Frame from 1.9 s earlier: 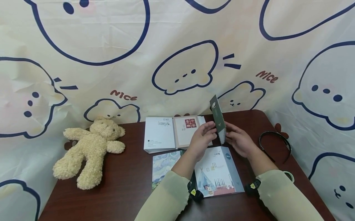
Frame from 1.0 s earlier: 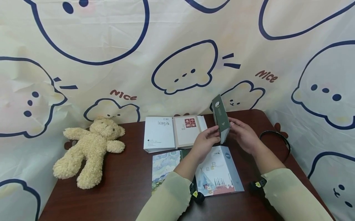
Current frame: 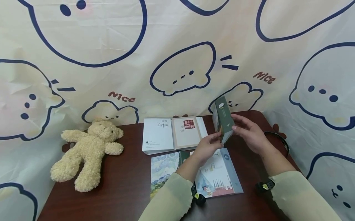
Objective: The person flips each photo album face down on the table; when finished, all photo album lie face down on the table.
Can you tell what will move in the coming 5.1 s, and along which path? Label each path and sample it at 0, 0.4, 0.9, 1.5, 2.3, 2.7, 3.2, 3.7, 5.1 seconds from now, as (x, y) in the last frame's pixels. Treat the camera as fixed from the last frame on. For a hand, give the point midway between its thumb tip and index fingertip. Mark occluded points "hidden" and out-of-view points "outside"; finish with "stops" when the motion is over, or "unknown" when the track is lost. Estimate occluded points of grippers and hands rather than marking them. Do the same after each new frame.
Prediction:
green album with landscape painting cover: (222, 120) (225, 120) (225, 122) (226, 123) (226, 125) (226, 126) stops
left hand: (220, 139) (221, 140) (221, 141) (220, 140) (219, 139) (221, 142) (221, 142) (220, 141) (197, 136)
right hand: (228, 121) (233, 121) (237, 122) (241, 123) (241, 127) (241, 129) (241, 132) (240, 133) (219, 129)

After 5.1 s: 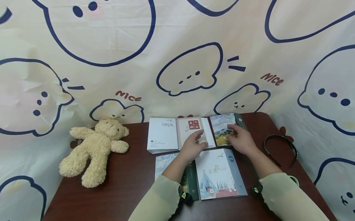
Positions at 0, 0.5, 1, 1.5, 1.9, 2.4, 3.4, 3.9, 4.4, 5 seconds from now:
left hand: (202, 136) (189, 135) (181, 136) (179, 136) (180, 137) (180, 136) (178, 132) (179, 130) stops
right hand: (225, 130) (211, 132) (204, 134) (200, 136) (199, 137) (200, 137) (198, 136) (197, 136) (194, 136) (193, 137)

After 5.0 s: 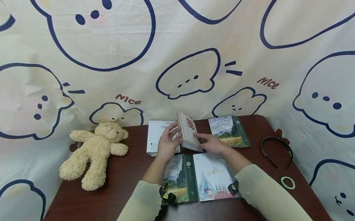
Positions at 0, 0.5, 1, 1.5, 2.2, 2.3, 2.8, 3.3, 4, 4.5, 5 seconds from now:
beige album with red characters: (189, 130) (188, 130) (186, 130) (184, 129) (183, 128) (184, 128) (188, 129) (193, 129) (197, 130) (197, 132) (196, 133)
left hand: (176, 131) (177, 131) (177, 130) (176, 129) (177, 129) (178, 129) (184, 132) (189, 137) (192, 141) stops
right hand: (191, 139) (192, 139) (189, 139) (185, 139) (185, 134) (185, 132) (190, 126) (197, 127) (206, 131) (208, 133) (208, 137)

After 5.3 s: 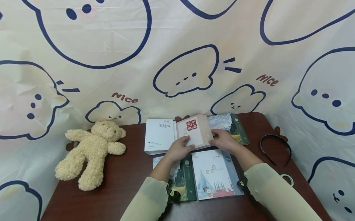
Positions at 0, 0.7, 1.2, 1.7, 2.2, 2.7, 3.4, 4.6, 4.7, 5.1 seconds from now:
right hand: (206, 136) (206, 139) (205, 139) (199, 138) (190, 139) (180, 141) (168, 143) (162, 144) (162, 145) (158, 146)

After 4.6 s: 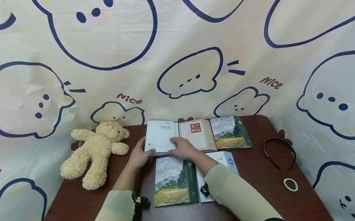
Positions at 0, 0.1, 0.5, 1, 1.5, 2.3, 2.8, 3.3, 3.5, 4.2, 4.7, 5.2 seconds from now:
white album with black lettering: (161, 137) (160, 137) (157, 138) (156, 136) (154, 135) (152, 133) (150, 132) (149, 131) (150, 131) (154, 131) (158, 132) (163, 132)
left hand: (146, 143) (145, 143) (142, 145) (141, 142) (140, 139) (142, 137) (144, 137) (147, 136) (148, 136) (151, 137) (154, 138) (158, 142)
right hand: (165, 145) (165, 146) (161, 147) (161, 147) (159, 147) (155, 148) (153, 148) (153, 147) (154, 144) (157, 135) (160, 132) (166, 130)

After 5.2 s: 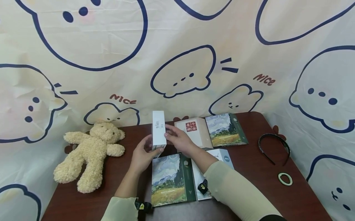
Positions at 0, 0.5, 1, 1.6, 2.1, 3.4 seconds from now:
right hand: (161, 130) (167, 130) (168, 133) (167, 136) (166, 138) (168, 141)

